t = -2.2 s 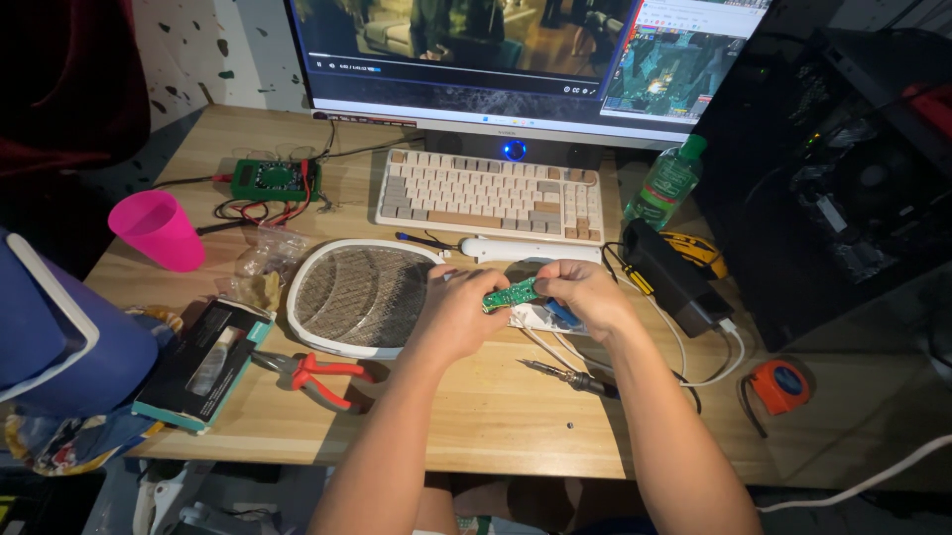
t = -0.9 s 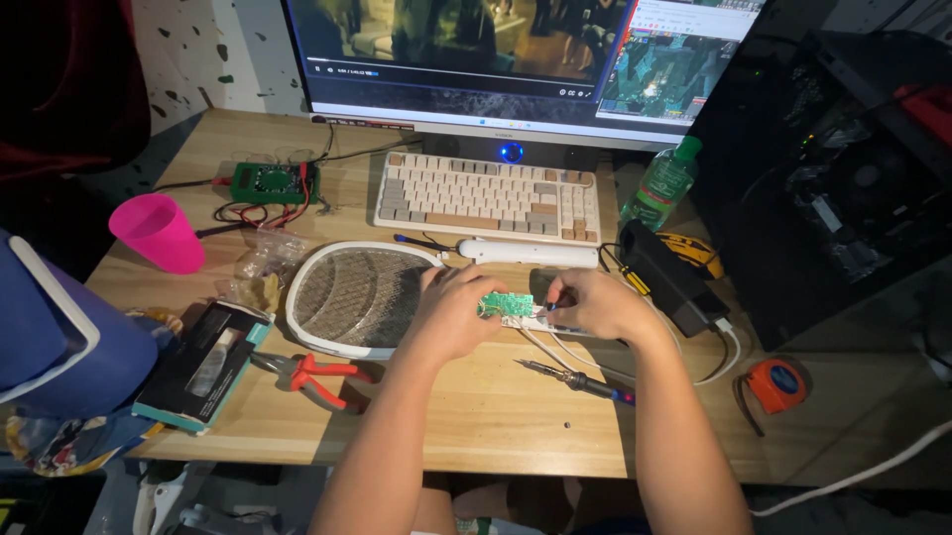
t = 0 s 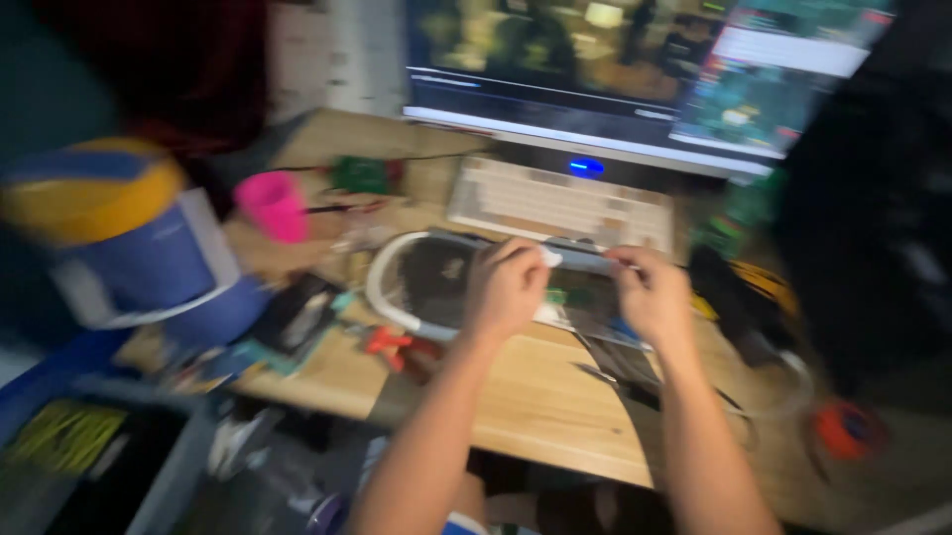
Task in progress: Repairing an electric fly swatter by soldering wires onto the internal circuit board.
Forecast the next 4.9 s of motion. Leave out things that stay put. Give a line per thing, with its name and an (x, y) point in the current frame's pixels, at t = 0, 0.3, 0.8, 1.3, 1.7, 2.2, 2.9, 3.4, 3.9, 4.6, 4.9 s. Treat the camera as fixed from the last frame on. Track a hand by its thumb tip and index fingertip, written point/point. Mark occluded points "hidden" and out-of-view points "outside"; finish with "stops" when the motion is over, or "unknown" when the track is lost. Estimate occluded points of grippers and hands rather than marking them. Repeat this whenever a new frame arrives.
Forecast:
small plastic bag of yellow flux: (354, 267) (362, 267) (379, 265) (400, 263) (557, 280) (626, 272) (615, 280) (631, 302) (636, 304) stops
yellow and black screwdriver: (702, 308) (702, 308) (702, 308) (702, 308) hidden hidden (739, 308) (682, 292) (688, 302) (697, 294) (686, 301)
left hand: (543, 267)/(542, 263) (379, 254)/(362, 234) (316, 340)/(296, 314) (375, 276)/(385, 266) (550, 272)/(551, 261) (628, 259)/(619, 259) (616, 258)/(614, 259) (634, 283)/(629, 286) (640, 285)/(641, 283) (639, 287)/(641, 294) (642, 296)/(636, 303)
right hand: (617, 263)/(610, 253) (518, 251)/(515, 241) (386, 261)/(379, 238) (427, 276)/(422, 264) (688, 285)/(687, 270) (718, 311)/(718, 302) (722, 328)/(738, 285) (661, 294)/(662, 284) (658, 301)/(659, 301) (668, 293)/(664, 295) (659, 298)/(655, 297)

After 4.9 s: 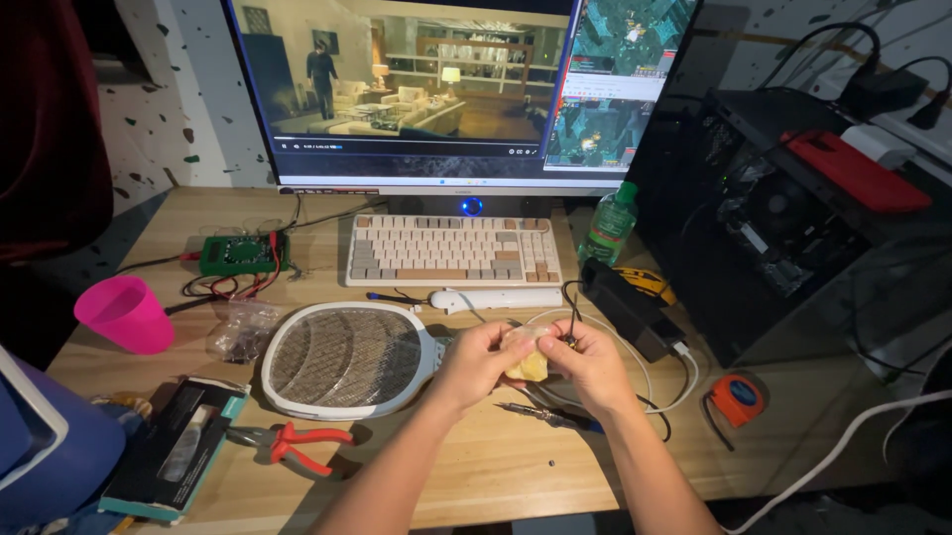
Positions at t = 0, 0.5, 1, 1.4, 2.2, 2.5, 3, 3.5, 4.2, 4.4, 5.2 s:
small plastic bag of yellow flux: (528, 357) (478, 304) (496, 329) (502, 340) (507, 354) (502, 340) (503, 335) (512, 330) (509, 323) (504, 318) (498, 316)
thin metal tweezers: hidden hidden hidden hidden (552, 323) (553, 314) (553, 319) (556, 315) (544, 305) (536, 307) (536, 311)
yellow and black screwdriver: (570, 339) (620, 352) hidden hidden hidden hidden hidden hidden hidden hidden hidden
left hand: (530, 344)/(527, 350) (464, 294)/(475, 289) (491, 318)/(496, 310) (505, 327)/(507, 322) (513, 357)/(499, 317) (508, 347)/(488, 320) (520, 344)/(508, 331) (525, 345)/(516, 341) (507, 330)/(505, 332) (501, 327)/(496, 328) (490, 321)/(490, 296)
right hand: (547, 339)/(544, 338) (618, 354)/(618, 346) (550, 337)/(554, 331) (551, 343)/(552, 334) (537, 344)/(530, 343) (535, 336)/(533, 339) (532, 339)/(531, 338) (534, 334)/(533, 335) (541, 320)/(539, 319) (551, 318)/(543, 304) (548, 319)/(549, 309)

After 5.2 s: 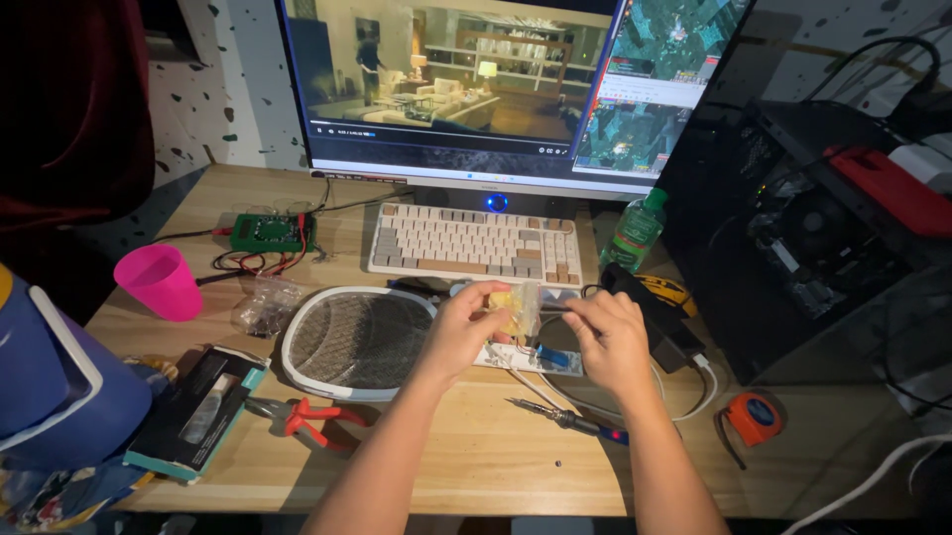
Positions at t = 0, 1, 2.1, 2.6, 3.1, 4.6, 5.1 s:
small plastic bag of yellow flux: (515, 311) (517, 330) (515, 333) (511, 333) (474, 308) hidden hidden
thin metal tweezers: (553, 308) (542, 325) (542, 328) (537, 331) (535, 319) stops
left hand: (507, 314)/(509, 290) (514, 318)/(504, 311) (520, 325)/(506, 319) (513, 320)/(502, 315) (471, 290)/(476, 292) (504, 343)/(502, 316) (502, 342)/(501, 318)
right hand: (565, 316)/(567, 306) (545, 333)/(545, 320) (546, 335)/(546, 321) (549, 339)/(543, 328) (553, 333)/(549, 319) (550, 322)/(547, 313) (550, 321)/(547, 313)

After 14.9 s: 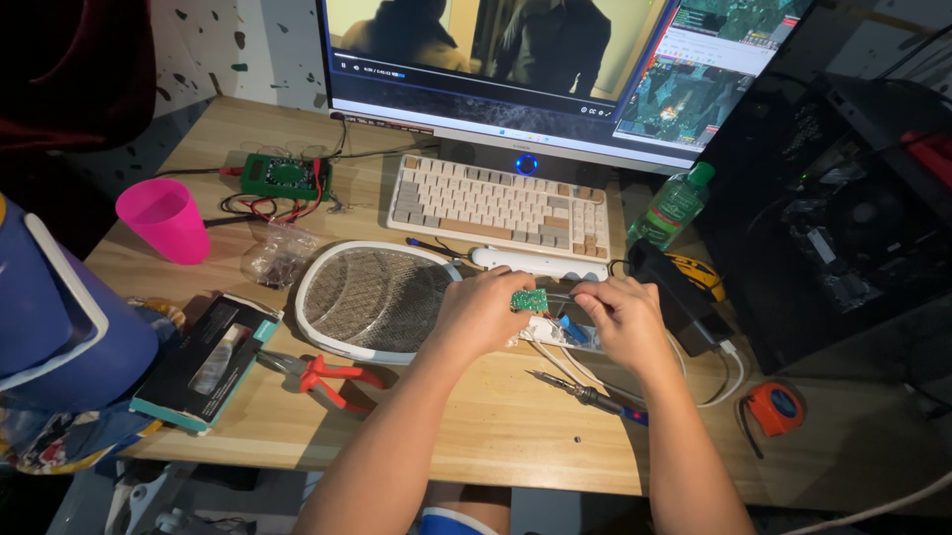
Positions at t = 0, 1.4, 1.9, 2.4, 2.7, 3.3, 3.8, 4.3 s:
small plastic bag of yellow flux: hidden hidden hidden hidden hidden (511, 304) (547, 303) (548, 299)
thin metal tweezers: (561, 296) (564, 293) (562, 292) (583, 294) (579, 329) (597, 275) (583, 291) (584, 278)
left hand: (528, 316)/(530, 289) (529, 317)/(528, 289) (529, 317)/(529, 289) (526, 317)/(528, 288) (528, 317)/(527, 287) (515, 265)/(508, 264) (537, 292)/(529, 260) (554, 294)/(560, 289)
right hand: (578, 299)/(577, 294) (581, 298)/(582, 292) (575, 301)/(580, 294) (599, 298)/(601, 292) (586, 332)/(585, 320) (604, 290)/(603, 280) (574, 303)/(570, 298) (600, 295)/(581, 284)

